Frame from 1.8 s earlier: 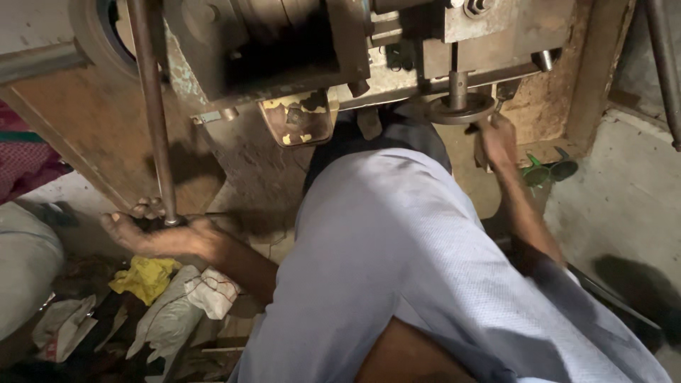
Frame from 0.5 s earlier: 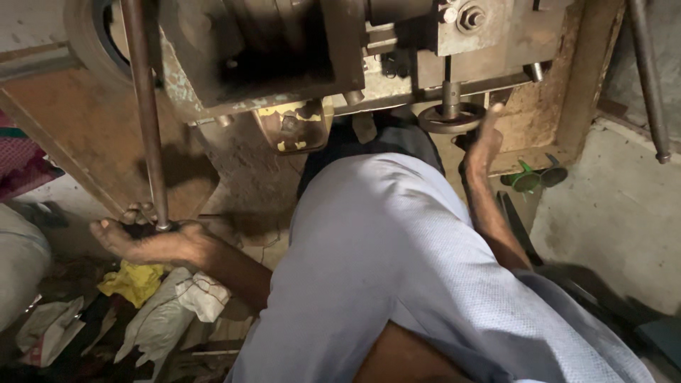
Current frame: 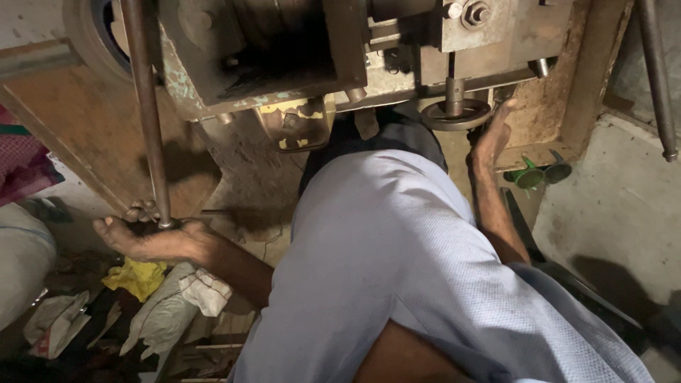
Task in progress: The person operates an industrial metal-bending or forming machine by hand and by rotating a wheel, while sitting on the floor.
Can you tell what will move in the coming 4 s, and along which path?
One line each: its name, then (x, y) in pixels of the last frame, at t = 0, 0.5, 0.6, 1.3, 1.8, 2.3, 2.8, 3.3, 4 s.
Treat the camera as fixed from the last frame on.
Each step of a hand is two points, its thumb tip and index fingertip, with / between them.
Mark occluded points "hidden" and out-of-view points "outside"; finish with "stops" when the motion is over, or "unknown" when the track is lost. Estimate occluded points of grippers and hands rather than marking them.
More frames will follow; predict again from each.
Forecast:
left hand: (187, 229)/(113, 224) (169, 227)/(108, 222) (193, 225)/(112, 222) (198, 224)/(112, 229) (189, 225)/(105, 226) (189, 229)/(110, 222) stops
right hand: (512, 104)/(477, 123) (418, 117)/(426, 126) (430, 114)/(434, 127) (429, 125)/(431, 116) (435, 126)/(436, 129) (511, 103)/(474, 117) (497, 102)/(477, 133) (464, 130)/(458, 133) (456, 136)/(449, 139)

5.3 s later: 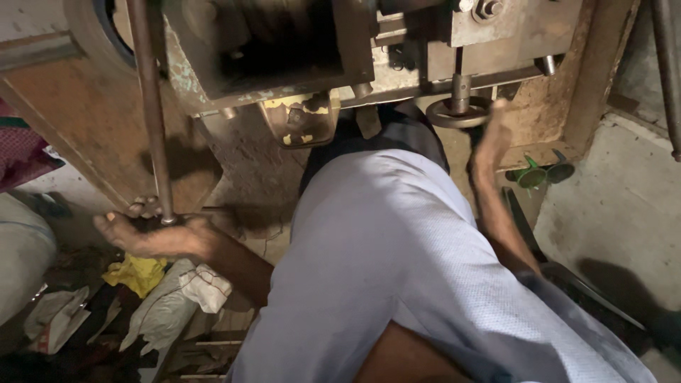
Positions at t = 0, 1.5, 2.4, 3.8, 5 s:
left hand: (168, 221)/(109, 218) (190, 226)/(109, 219) (193, 225)/(116, 218) (199, 220)/(121, 225) (119, 233)/(101, 216)
right hand: (494, 106)/(472, 121) (452, 127)/(445, 133) (516, 104)/(490, 134) (443, 119)/(452, 116) (518, 106)/(480, 125)

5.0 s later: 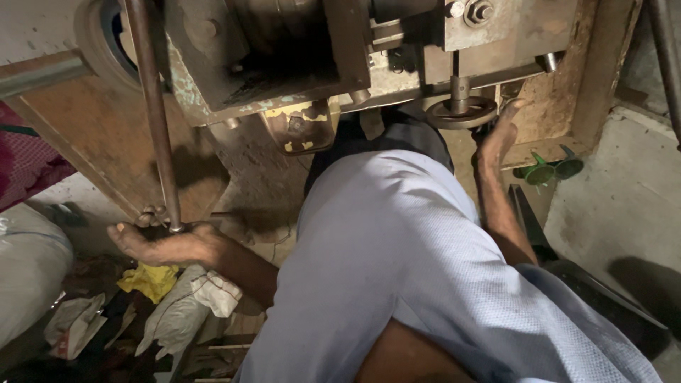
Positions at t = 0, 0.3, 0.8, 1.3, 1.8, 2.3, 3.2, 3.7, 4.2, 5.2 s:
long steel lever with black knob: (158, 120) (158, 121) (157, 121) (169, 125) (159, 124) (161, 122) (163, 118) (165, 112) (154, 103) (155, 105)
left hand: (130, 240)/(113, 224) (122, 240)/(113, 220) (192, 230)/(122, 228) (193, 225)/(139, 234) (200, 230)/(119, 226) (122, 236)/(108, 220) (201, 232)/(126, 229) (200, 235)/(129, 236) (193, 222)/(119, 231) (183, 225)/(123, 212)
right hand: (521, 103)/(483, 124) (525, 100)/(486, 120) (427, 115)/(429, 122) (453, 124)/(453, 117) (468, 125)/(463, 116) (510, 104)/(474, 107) (493, 107)/(474, 134) (458, 142)/(455, 146) (432, 119)/(439, 112) (519, 91)/(484, 118)

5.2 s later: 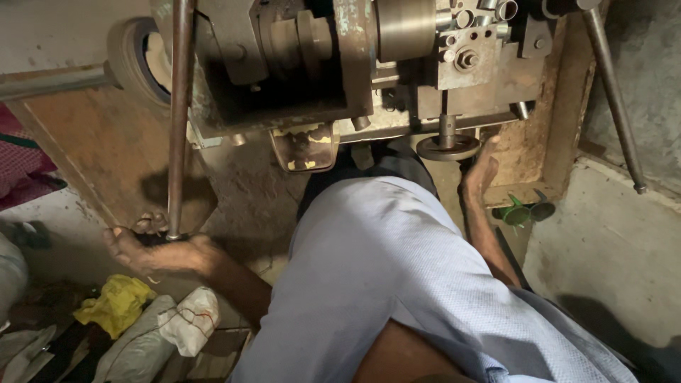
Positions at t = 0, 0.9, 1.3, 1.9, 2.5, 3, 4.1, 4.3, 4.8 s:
left hand: (189, 238)/(128, 222) (199, 234)/(127, 237) (207, 240)/(134, 241) (140, 240)/(109, 224) (195, 242)/(119, 229) (170, 244)/(123, 227) (150, 238)/(118, 229) (189, 236)/(124, 231) (138, 246)/(114, 227)
right hand: (498, 138)/(469, 160) (433, 148)/(437, 144) (423, 154)/(423, 152) (443, 154)/(442, 155) (495, 142)/(463, 156) (487, 141)/(463, 159) (427, 167)/(425, 176) (452, 154)/(447, 163) (492, 145)/(461, 151)

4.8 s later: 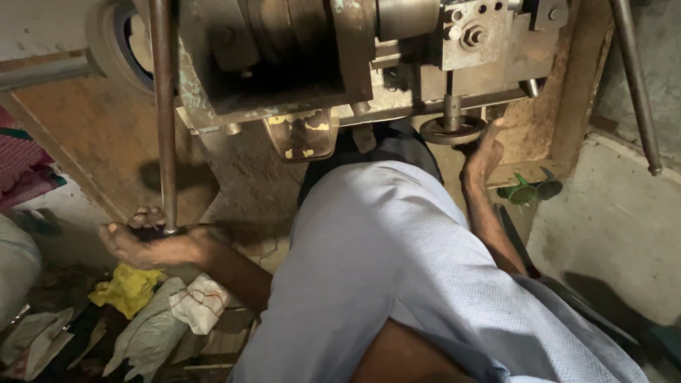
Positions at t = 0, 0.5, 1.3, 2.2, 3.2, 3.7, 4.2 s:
left hand: (135, 241)/(109, 221) (115, 246)/(106, 222) (182, 237)/(122, 233) (195, 231)/(118, 230) (165, 240)/(113, 218) (199, 236)/(124, 230) (196, 229)/(115, 234)
right hand: (502, 122)/(469, 129) (505, 119)/(480, 143) (429, 148)/(427, 144) (444, 141)/(439, 142) (469, 129)/(461, 150) (435, 154)/(434, 153) (427, 144)/(433, 151)

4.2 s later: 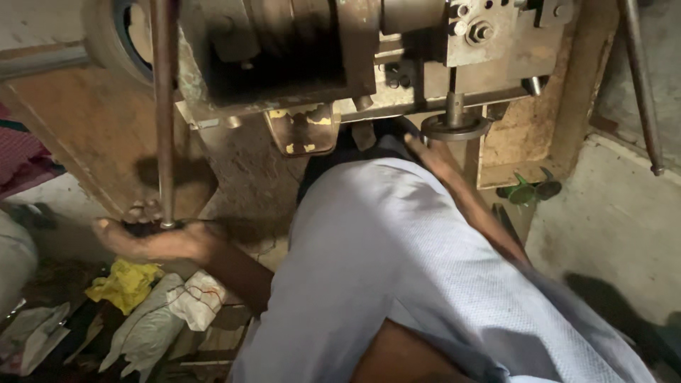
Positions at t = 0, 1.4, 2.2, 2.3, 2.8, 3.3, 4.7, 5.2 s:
left hand: (195, 224)/(112, 228) (117, 231)/(105, 213) (193, 225)/(133, 229) (194, 225)/(125, 235) (192, 223)/(117, 232) (193, 225)/(120, 219) (197, 231)/(131, 230) (188, 226)/(118, 219)
right hand: (428, 142)/(434, 149) (479, 125)/(468, 155) (454, 133)/(456, 130) (440, 132)/(444, 132) (429, 134)/(435, 144) (502, 118)/(472, 134) (445, 134)/(450, 137) (458, 137)/(456, 132)

